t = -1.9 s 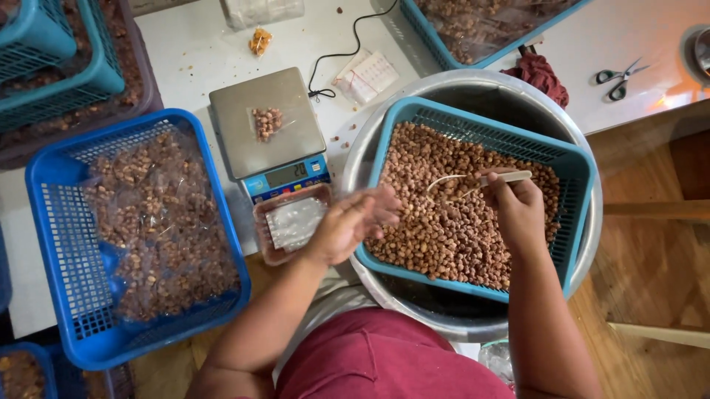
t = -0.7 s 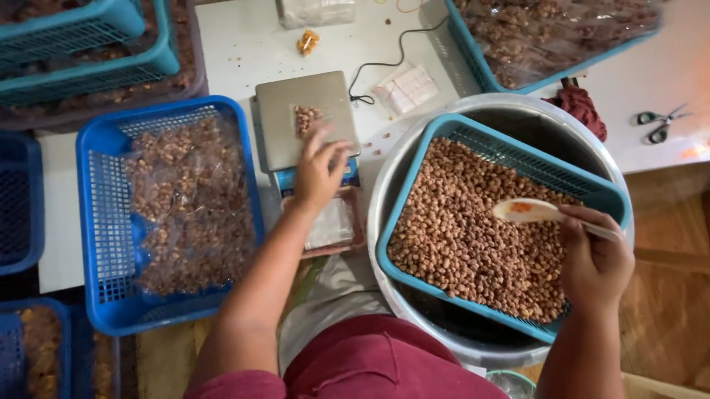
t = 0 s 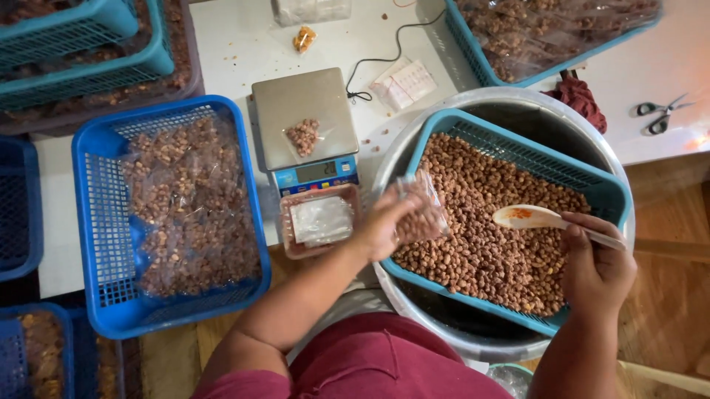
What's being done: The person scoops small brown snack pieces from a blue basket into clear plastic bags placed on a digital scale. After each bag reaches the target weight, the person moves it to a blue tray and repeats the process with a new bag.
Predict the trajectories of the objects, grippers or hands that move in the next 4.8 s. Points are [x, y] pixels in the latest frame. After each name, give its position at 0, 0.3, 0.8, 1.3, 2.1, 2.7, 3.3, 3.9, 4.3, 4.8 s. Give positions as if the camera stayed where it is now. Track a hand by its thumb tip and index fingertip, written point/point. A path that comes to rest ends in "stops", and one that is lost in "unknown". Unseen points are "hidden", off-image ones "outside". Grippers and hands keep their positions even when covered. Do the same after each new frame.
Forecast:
white plastic spoon with orange motif: [551, 222] [559, 230] [528, 237] [519, 236] [531, 238] [529, 235] [526, 227] [525, 203] [475, 180] [493, 197]
small clear snack bag: [420, 212] [439, 235] [311, 120] [287, 116] [287, 116] [287, 116] [241, 189] hidden hidden hidden
small clear snack bag: [304, 136] [304, 136] [317, 144] [329, 151] [434, 225] [323, 172] [244, 194] hidden hidden hidden
left hand: [415, 198]/[416, 192] [441, 222]/[458, 221] [327, 115]/[331, 112] [324, 144]/[325, 143] [437, 220]/[442, 197] [337, 167]/[342, 158] [246, 183]/[224, 178] [298, 223]/[300, 204] [328, 237]/[326, 218] [326, 196]/[331, 208]
right hand: [577, 224]/[569, 218] [586, 233]/[577, 227] [546, 236]/[542, 233] [536, 235]/[527, 232] [551, 238]/[542, 235] [550, 235]/[541, 231] [547, 226]/[543, 223] [545, 197]/[541, 197] [489, 177]/[482, 176] [507, 189]/[504, 192]

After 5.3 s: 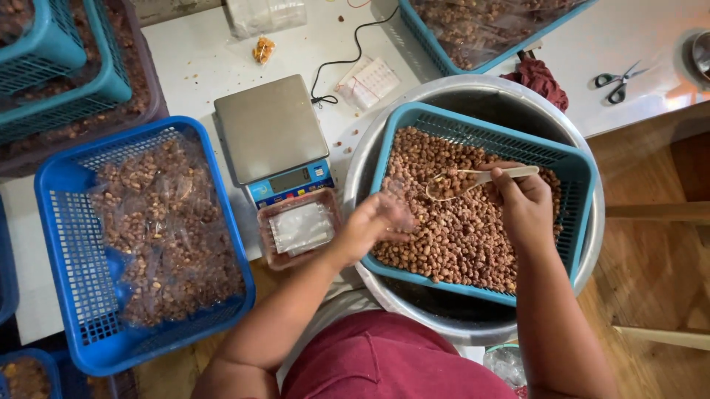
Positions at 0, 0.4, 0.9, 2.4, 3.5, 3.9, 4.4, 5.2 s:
white plastic spoon with orange motif: [479, 178] [508, 166] [507, 168] [471, 186] [495, 174] [490, 183] [531, 198] [553, 214]
small clear snack bag: [395, 207] [422, 206] [427, 200] [277, 135] [277, 135] [277, 135] [274, 134] [418, 209]
small clear snack bag: hidden hidden hidden hidden [424, 205] [431, 206] [357, 170] [253, 119]
left hand: [396, 208]/[395, 208] [422, 212]/[425, 207] [425, 212]/[428, 202] [306, 241]/[305, 221] [426, 222]/[425, 212] [432, 226]/[441, 195] [273, 120]/[277, 114] [413, 196]/[412, 196]
right hand: [493, 169]/[483, 165] [532, 154]/[516, 158] [528, 160]/[513, 160] [485, 175]/[477, 174] [516, 170]/[505, 167] [511, 195]/[491, 187] [557, 202]/[549, 193] [576, 219]/[569, 212]

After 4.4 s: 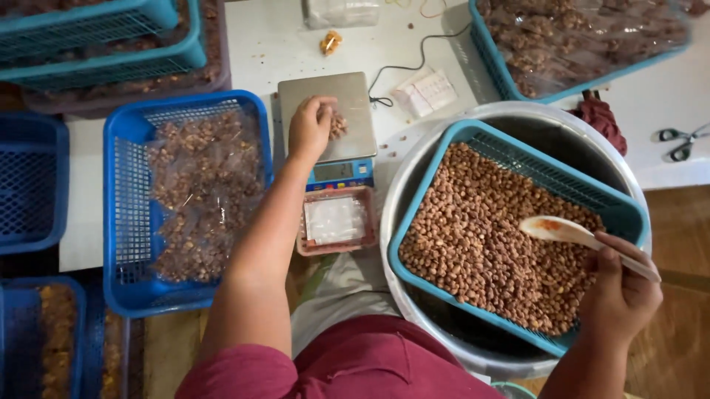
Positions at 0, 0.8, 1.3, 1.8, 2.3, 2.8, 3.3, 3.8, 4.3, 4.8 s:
white plastic spoon with orange motif: [582, 237] [602, 259] [554, 266] [553, 248] [576, 246] [574, 243] [564, 250] stops
small clear snack bag: [334, 124] [459, 225] [462, 230] [315, 113] [314, 117] [314, 117] [314, 117] [263, 166] [203, 208] [213, 209]
small clear snack bag: [411, 174] [319, 106] [319, 106] [371, 132] [441, 167] [478, 246] [335, 153] [322, 138] stops
left hand: [335, 110]/[339, 106] [456, 211]/[454, 211] [462, 217]/[478, 210] [337, 131]/[332, 105] [446, 173]/[452, 167] [481, 271]/[499, 227] [349, 147]/[349, 137] [265, 156]/[262, 147] [235, 222]/[193, 186] [211, 207]/[209, 211]
right hand: [610, 247]/[603, 236] [626, 268]/[620, 260] [572, 269]/[564, 265] [574, 249]/[566, 244] [601, 251]/[589, 241] [599, 251]/[593, 240] [590, 254]/[582, 247] [587, 249]/[579, 237] [589, 251]/[580, 241] [590, 256]/[581, 245]

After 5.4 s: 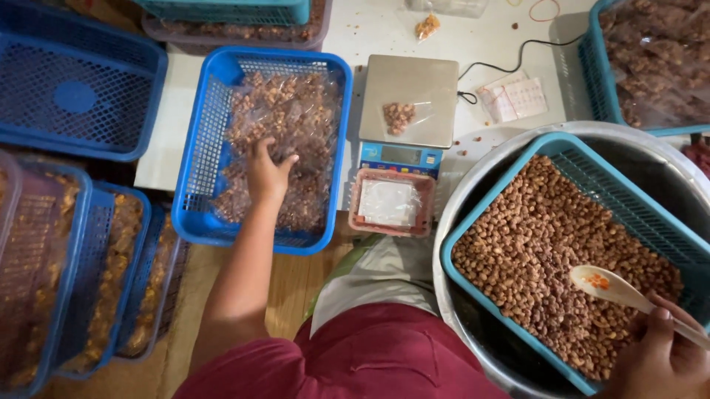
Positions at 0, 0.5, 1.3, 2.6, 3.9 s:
white plastic spoon with orange motif: [632, 298] [652, 353] [599, 275] [667, 286] [636, 296]
small clear snack bag: [403, 117] [403, 117] [403, 117] [403, 117] [258, 135]
small clear snack bag: hidden hidden [488, 245] [529, 181] [408, 103]
left hand: [295, 155]/[276, 141] [380, 215]/[394, 201] [489, 217]/[501, 227] [527, 175]/[533, 183] [287, 158]/[269, 130]
right hand: [662, 312]/[655, 298] [678, 362]/[671, 356] [628, 277]/[612, 270] [704, 307]/[676, 304] [674, 315]/[665, 304]

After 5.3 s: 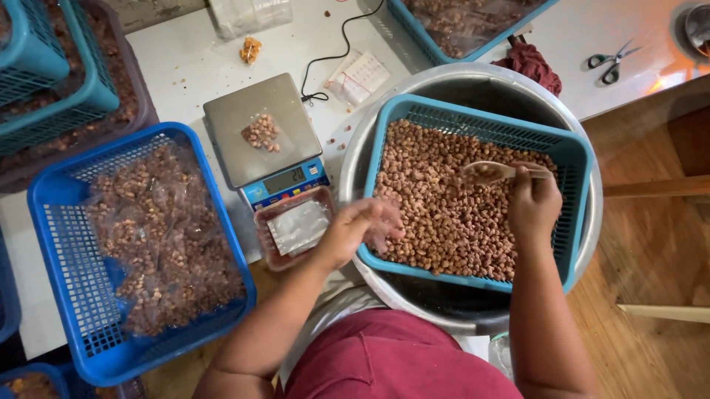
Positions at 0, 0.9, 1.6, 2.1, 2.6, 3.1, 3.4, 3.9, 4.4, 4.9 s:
white plastic spoon with orange motif: [505, 172] [492, 169] [515, 190] [528, 200] [539, 208] [539, 215] [491, 218] [494, 204] [499, 199] [506, 194]
small clear snack bag: [262, 133] [262, 133] [262, 133] [260, 124] [396, 193] [418, 223] [303, 177] [247, 111] [258, 140] [258, 140]
small clear snack bag: [383, 222] [418, 207] [284, 187] [236, 143] [237, 140] [237, 140] [237, 140] [298, 159] [382, 184] [424, 226]
left hand: [380, 206]/[390, 204] [424, 220]/[422, 202] [301, 185]/[303, 179] [280, 120]/[266, 103] [391, 192]/[392, 172] [416, 200]/[431, 206] [317, 168]/[322, 163] [270, 102]/[242, 90] [391, 188]/[395, 180] [426, 244]/[441, 207]
right hand: [520, 172]/[506, 175] [513, 166]/[499, 169] [542, 191]/[532, 185] [556, 201]/[545, 196] [567, 210]/[558, 205] [563, 217]/[553, 212] [508, 213]/[502, 213] [518, 197]/[504, 194] [524, 194]/[509, 190] [533, 198]/[523, 191]

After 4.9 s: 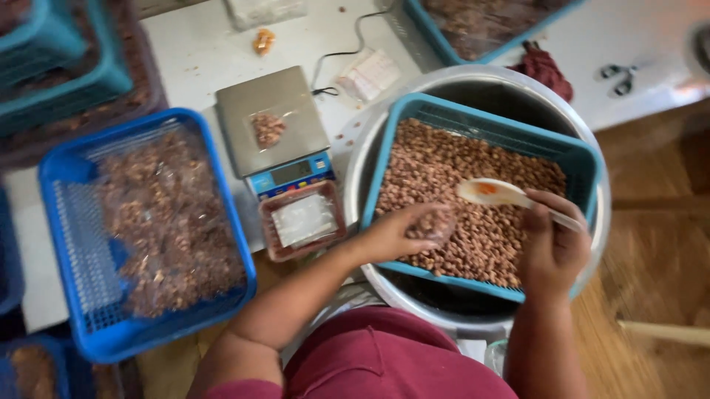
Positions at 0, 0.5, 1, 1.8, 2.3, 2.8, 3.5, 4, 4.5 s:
white plastic spoon with orange motif: [516, 198] [526, 216] [530, 218] [533, 225] [498, 223] [500, 219] [510, 207] [516, 215] [506, 205]
small clear snack bag: [268, 129] [270, 115] [313, 148] [418, 215] [284, 150] [276, 98] [262, 122] [262, 122] [239, 176]
small clear snack bag: [430, 225] [340, 161] [254, 100] [254, 100] [254, 100] [323, 149] [431, 227] [298, 161] [235, 190]
left hand: [431, 244]/[448, 208] [280, 103]/[283, 92] [295, 145]/[296, 144] [411, 195]/[418, 194] [295, 139]/[295, 133] [297, 92]/[276, 69] [432, 257]/[447, 216] [310, 144]/[315, 134] [228, 163]/[211, 151]
right hand: [543, 203]/[533, 196] [553, 218]/[543, 213] [558, 219]/[548, 214] [562, 227]/[551, 222] [520, 223]/[514, 219] [525, 215]/[510, 212] [532, 216]/[522, 205] [544, 217]/[536, 212] [537, 207]/[526, 201]

